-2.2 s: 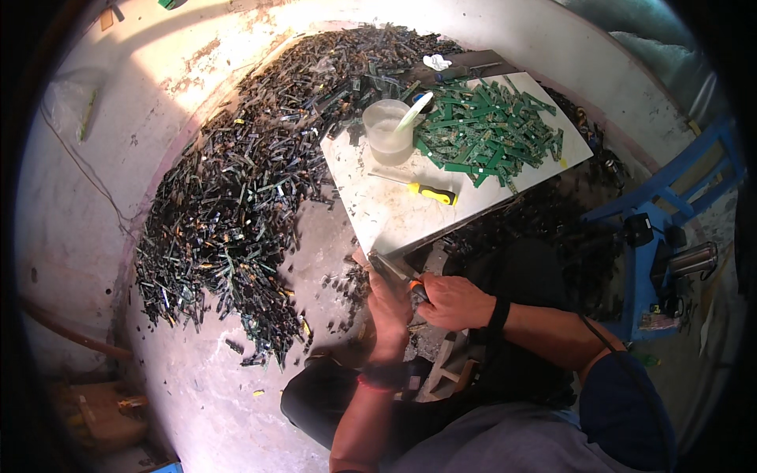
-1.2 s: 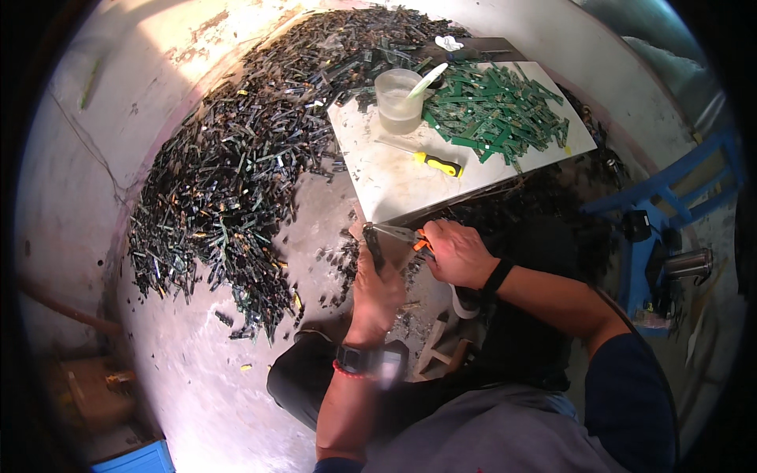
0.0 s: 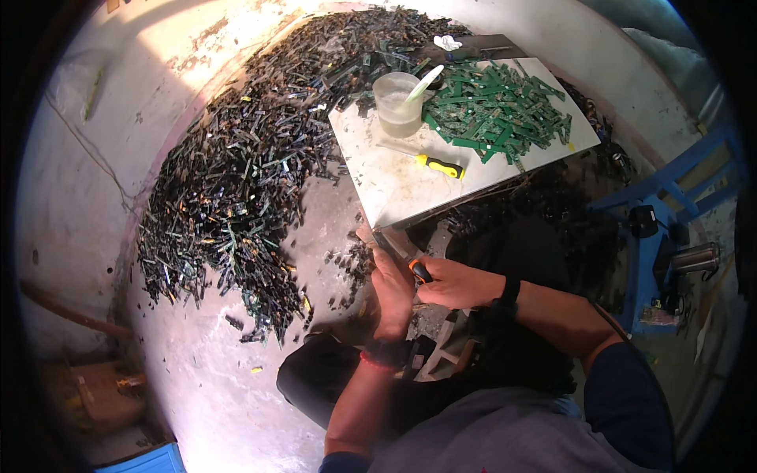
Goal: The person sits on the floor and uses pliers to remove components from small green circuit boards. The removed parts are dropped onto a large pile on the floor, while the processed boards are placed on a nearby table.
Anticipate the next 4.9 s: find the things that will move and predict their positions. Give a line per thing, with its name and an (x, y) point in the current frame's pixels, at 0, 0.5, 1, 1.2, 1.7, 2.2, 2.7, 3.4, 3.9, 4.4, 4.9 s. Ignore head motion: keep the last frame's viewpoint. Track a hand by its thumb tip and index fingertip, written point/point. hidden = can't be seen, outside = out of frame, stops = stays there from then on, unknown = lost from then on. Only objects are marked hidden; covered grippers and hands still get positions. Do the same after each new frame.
orange-handled needle-nose pliers: (413, 264) (415, 263) (421, 252) (420, 256) (419, 259) (415, 262) (415, 266) (431, 273) (441, 253) (442, 261) (433, 332)
narrow dark circuit board strip: (386, 248) (388, 246) (389, 244) (388, 245) (391, 245) (391, 248) (384, 253) (385, 277) (385, 281) (385, 287) (377, 287)
left hand: (379, 249)/(402, 261) (380, 246)/(401, 252) (376, 243)/(399, 267) (375, 244)/(398, 268) (377, 243)/(400, 264) (383, 251)/(409, 256) (382, 255)/(408, 268) (371, 277)/(387, 314) (372, 278)/(386, 317) (372, 281)/(387, 318) (366, 282)/(379, 325)
right hand: (422, 294)/(423, 288) (424, 287)/(431, 275) (429, 277)/(440, 263) (430, 280)/(440, 267) (429, 282)/(441, 272) (426, 288)/(437, 277) (428, 287)/(426, 270) (442, 294)/(434, 274) (462, 271)/(451, 238) (465, 281)/(455, 250) (449, 360)/(423, 358)

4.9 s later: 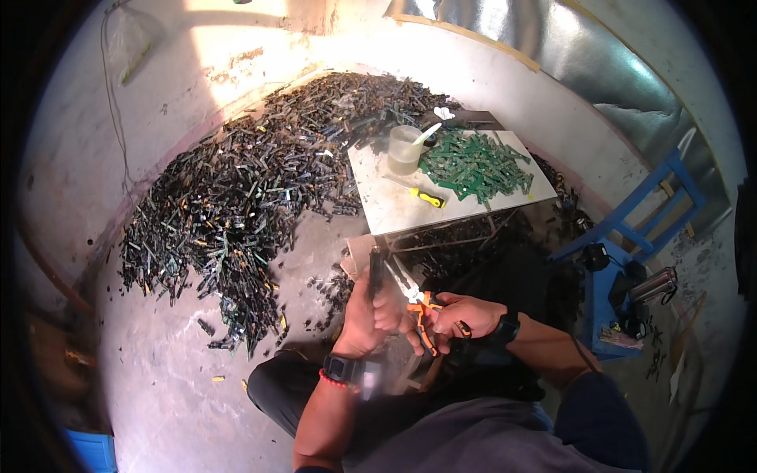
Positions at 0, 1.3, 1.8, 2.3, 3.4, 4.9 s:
orange-handled needle-nose pliers: (420, 303) (405, 305) (408, 301) (417, 299) (402, 290) (387, 291)
narrow dark circuit board strip: (375, 271) (375, 277) (375, 277) (377, 286) (368, 282) (351, 279)
left hand: (366, 267)/(372, 303) (362, 276)/(377, 306) (362, 276)/(388, 293) (367, 280)/(381, 314) (356, 281)/(374, 308) (347, 282)/(369, 305)
right hand: (432, 326)/(410, 329) (421, 322)/(381, 317) (422, 311)/(389, 315) (428, 315)/(423, 324) (413, 308)/(417, 293) (401, 307)/(399, 296)

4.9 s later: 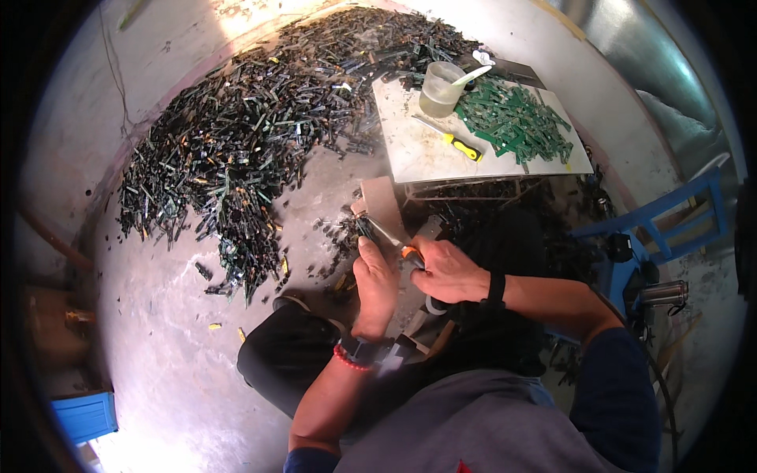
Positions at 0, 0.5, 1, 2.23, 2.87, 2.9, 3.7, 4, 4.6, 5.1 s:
orange-handled needle-nose pliers: (406, 250) (430, 240) (419, 247) (425, 226) (436, 250) (436, 249) (428, 265) (425, 255) (432, 249) (433, 256)
narrow dark circuit board strip: (367, 233) (379, 230) (381, 234) (380, 241) (386, 232) (385, 233) (377, 234) (382, 234) stops
left hand: (361, 237)/(384, 264) (364, 233)/(383, 264) (369, 233)/(388, 265) (369, 241)/(390, 268) (368, 233)/(387, 271) (368, 233)/(386, 270) (363, 230)/(376, 272) (369, 230)/(379, 270) (387, 238)/(395, 276) (383, 240)/(393, 278)
right hand: (420, 270)/(418, 257) (433, 266)/(432, 255) (428, 266)/(433, 248) (441, 238)/(441, 221) (446, 280)/(428, 275) (444, 279)/(428, 275) (441, 293)/(428, 288) (438, 280)/(439, 266) (458, 272)/(466, 267) (452, 277)/(452, 269)

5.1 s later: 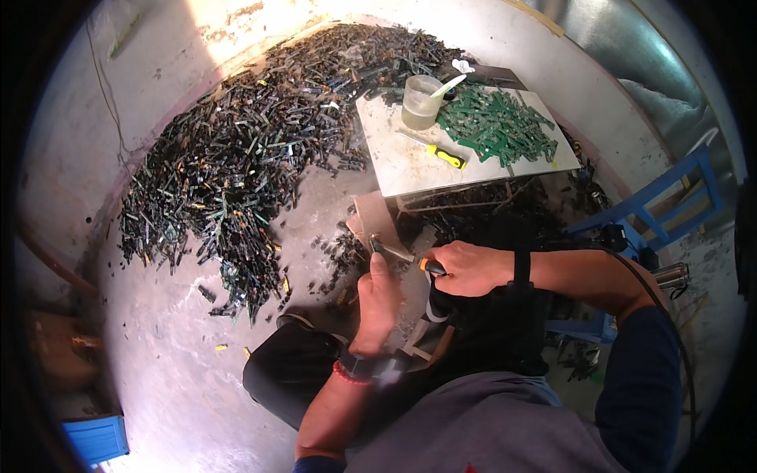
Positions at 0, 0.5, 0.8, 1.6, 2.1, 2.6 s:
orange-handled needle-nose pliers: (423, 264) (440, 251) (445, 266) (427, 286) (431, 249) (423, 267)
narrow dark circuit board strip: (376, 248) (385, 258) (390, 261) (361, 245) stops
left hand: (374, 253)/(387, 288) (372, 258)/(378, 300) (376, 259)/(375, 302) (350, 246)/(355, 286) (351, 245)/(361, 285) (354, 244)/(365, 284)
right hand: (443, 283)/(443, 275) (462, 262)/(454, 249) (470, 291)/(464, 288) (439, 317)/(429, 316) (450, 269)/(449, 249) (444, 297)/(437, 297)

